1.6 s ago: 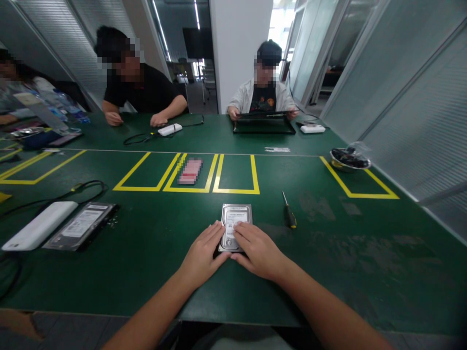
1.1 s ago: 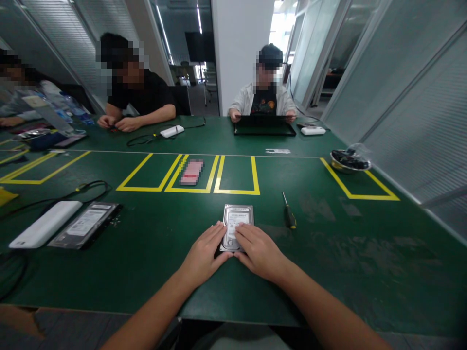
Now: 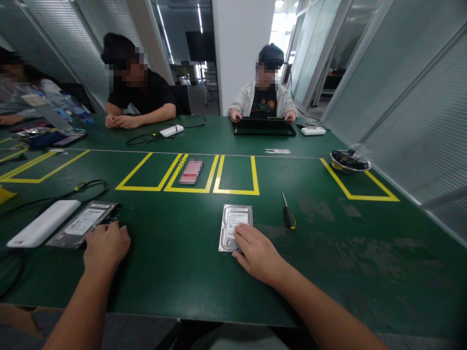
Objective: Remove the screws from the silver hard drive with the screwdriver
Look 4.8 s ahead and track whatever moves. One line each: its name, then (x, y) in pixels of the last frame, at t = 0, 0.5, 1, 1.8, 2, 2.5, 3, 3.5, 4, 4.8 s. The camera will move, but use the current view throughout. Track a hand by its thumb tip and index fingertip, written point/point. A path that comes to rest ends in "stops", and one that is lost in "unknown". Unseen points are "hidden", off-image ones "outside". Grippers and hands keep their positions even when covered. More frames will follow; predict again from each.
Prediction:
left hand: (127, 227)/(117, 225) (129, 226)/(119, 228) (127, 227)/(117, 231) (120, 226)/(120, 227) (120, 228)/(119, 228) (137, 225)/(135, 228) (218, 216)/(218, 221) (218, 215)/(219, 215) (222, 219)/(222, 218) (218, 218)/(218, 217)

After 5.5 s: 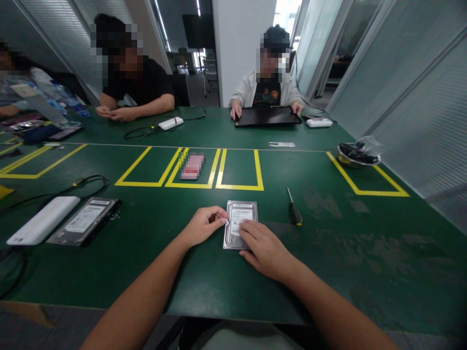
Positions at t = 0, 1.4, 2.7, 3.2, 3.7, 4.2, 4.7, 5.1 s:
black and yellow screwdriver: (294, 209) (294, 209) (294, 209) (294, 209) (294, 209) (294, 207) (294, 209) (301, 199)
right hand: (244, 252)/(237, 232) (244, 253)/(237, 232) (245, 253)/(237, 233) (246, 247)/(242, 229) (275, 215)/(273, 208) (293, 212)/(295, 207) (291, 217)/(295, 210) (300, 201)/(302, 198)

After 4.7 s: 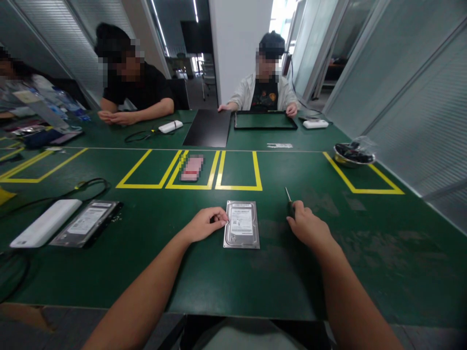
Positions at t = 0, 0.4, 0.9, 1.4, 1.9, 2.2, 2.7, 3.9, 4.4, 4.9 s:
black and yellow screwdriver: (291, 207) (297, 197) (267, 192) hidden (227, 198) (225, 201) (225, 202) (221, 202) (219, 203) (217, 204)
right hand: (289, 215)/(293, 208) (297, 199)/(299, 196) (275, 183)/(272, 176) (254, 198)/(250, 180) (236, 201)/(232, 191) (233, 201)/(231, 193) (232, 201)/(231, 193) (231, 203)/(226, 197) (230, 206)/(223, 201) (228, 207)/(225, 202)

